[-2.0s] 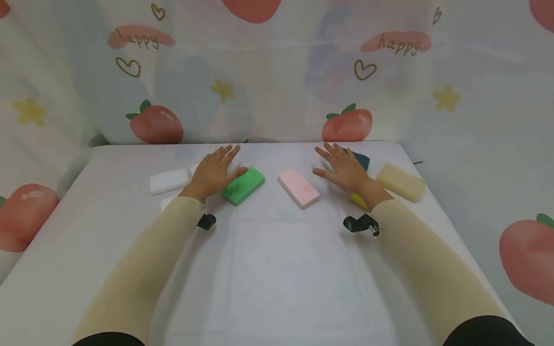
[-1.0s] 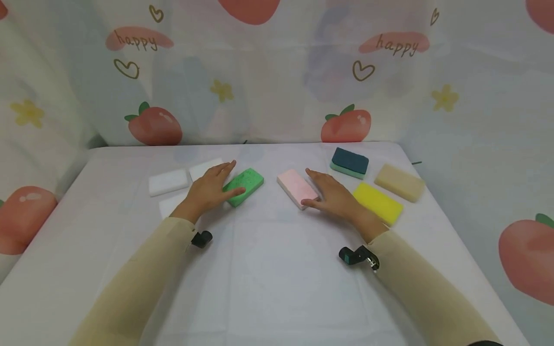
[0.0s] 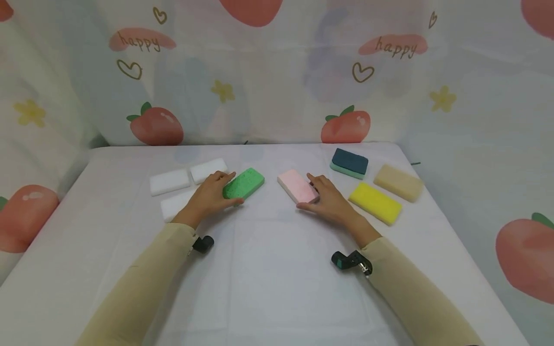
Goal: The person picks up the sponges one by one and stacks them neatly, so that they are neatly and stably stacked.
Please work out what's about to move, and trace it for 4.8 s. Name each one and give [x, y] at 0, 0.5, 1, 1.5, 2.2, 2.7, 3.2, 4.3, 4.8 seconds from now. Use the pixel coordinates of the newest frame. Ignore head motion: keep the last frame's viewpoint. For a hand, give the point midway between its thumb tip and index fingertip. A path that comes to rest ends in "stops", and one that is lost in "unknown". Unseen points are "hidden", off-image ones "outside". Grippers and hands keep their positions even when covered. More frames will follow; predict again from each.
green sponge: [243, 185] [244, 186] [244, 186] [246, 187] [257, 191] [261, 194] stops
left hand: [249, 187] [249, 190] [250, 190] [251, 190] [260, 192] stops

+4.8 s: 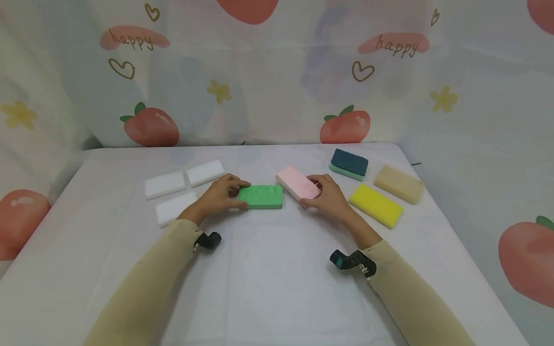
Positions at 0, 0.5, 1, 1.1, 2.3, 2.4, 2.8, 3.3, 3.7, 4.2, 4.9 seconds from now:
pink sponge: [298, 185] [295, 183] [287, 184] [286, 184] [274, 186] [273, 187] [271, 187] [268, 189] stops
right hand: [313, 188] [310, 188] [306, 187] [305, 188] [296, 186] [296, 186] [293, 186] [290, 188] [288, 190] stops

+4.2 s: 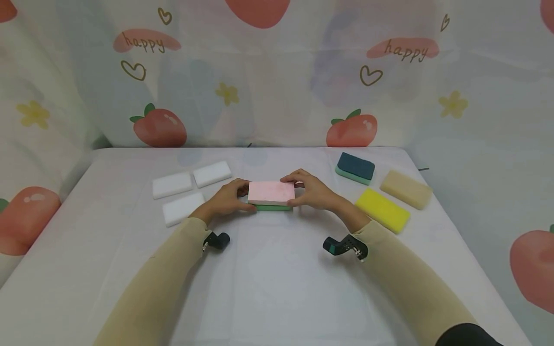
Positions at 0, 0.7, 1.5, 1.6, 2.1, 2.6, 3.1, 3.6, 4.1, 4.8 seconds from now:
right hand: [293, 193] [292, 193] [292, 194] [292, 194] [292, 194] [293, 194] [305, 193] [337, 191] [376, 194] [405, 209]

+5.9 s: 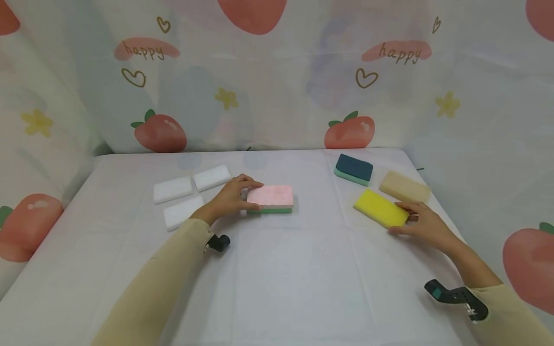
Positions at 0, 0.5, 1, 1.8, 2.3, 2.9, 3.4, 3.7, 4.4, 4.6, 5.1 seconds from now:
yellow sponge: [381, 210] [380, 210] [381, 209] [378, 199] [370, 194] [350, 189] [336, 186] [326, 185] [313, 183] [309, 182] [300, 182]
right hand: [400, 216] [400, 217] [399, 215] [397, 205] [390, 201] [372, 195] [359, 191] [349, 190] [336, 188] [333, 186] [324, 186]

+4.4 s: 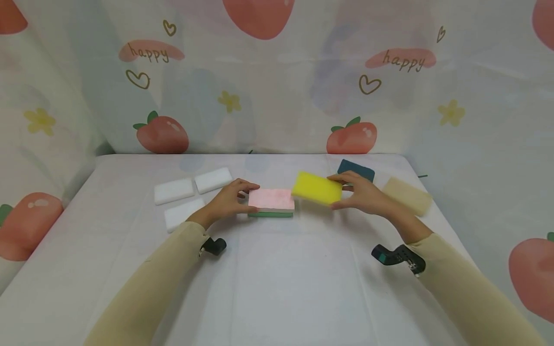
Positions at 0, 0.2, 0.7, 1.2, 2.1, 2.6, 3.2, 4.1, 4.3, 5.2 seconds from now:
yellow sponge: [317, 188] [313, 187] [303, 187] [294, 187] [277, 189] [274, 190] stops
right hand: [338, 193] [335, 191] [326, 191] [316, 190] [298, 191] [296, 192] [293, 193] stops

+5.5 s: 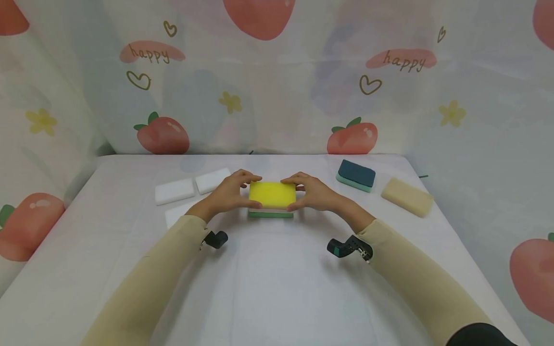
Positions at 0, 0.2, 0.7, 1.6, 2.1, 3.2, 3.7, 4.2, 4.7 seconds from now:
right hand: [292, 195] [292, 195] [295, 195] [340, 182] [380, 177] [425, 192] [426, 197] stops

